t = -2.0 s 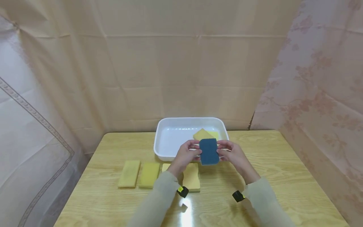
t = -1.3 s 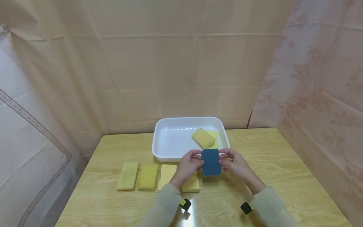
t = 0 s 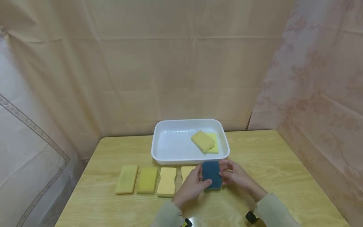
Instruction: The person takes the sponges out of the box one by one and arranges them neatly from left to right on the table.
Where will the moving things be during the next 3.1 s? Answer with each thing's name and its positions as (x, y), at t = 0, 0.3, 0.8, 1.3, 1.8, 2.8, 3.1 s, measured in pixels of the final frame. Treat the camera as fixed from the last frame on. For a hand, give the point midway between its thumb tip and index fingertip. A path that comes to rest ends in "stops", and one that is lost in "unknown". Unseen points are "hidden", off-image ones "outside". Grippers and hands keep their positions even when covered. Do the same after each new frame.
left hand: (208, 171) (210, 173) (210, 173) (209, 171) (210, 170) (204, 154) (204, 142)
right hand: (219, 168) (218, 169) (218, 169) (217, 170) (216, 170) (216, 149) (213, 136)

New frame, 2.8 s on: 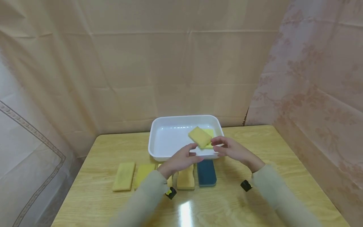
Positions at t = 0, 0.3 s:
left hand: (201, 150) (201, 139)
right hand: (213, 145) (210, 133)

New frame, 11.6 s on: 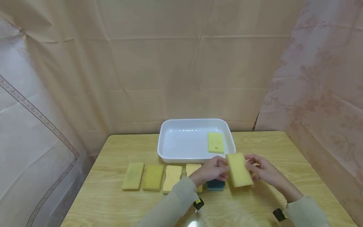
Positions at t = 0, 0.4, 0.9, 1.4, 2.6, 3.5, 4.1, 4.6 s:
left hand: (230, 166) (230, 169) (231, 171) (230, 171) (233, 176) (234, 177) (233, 177) (227, 165)
right hand: (244, 160) (245, 162) (245, 163) (243, 165) (243, 166) (243, 168) (246, 165) (246, 153)

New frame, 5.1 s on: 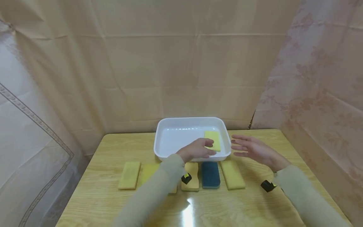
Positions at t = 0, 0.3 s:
left hand: (216, 148) (212, 138)

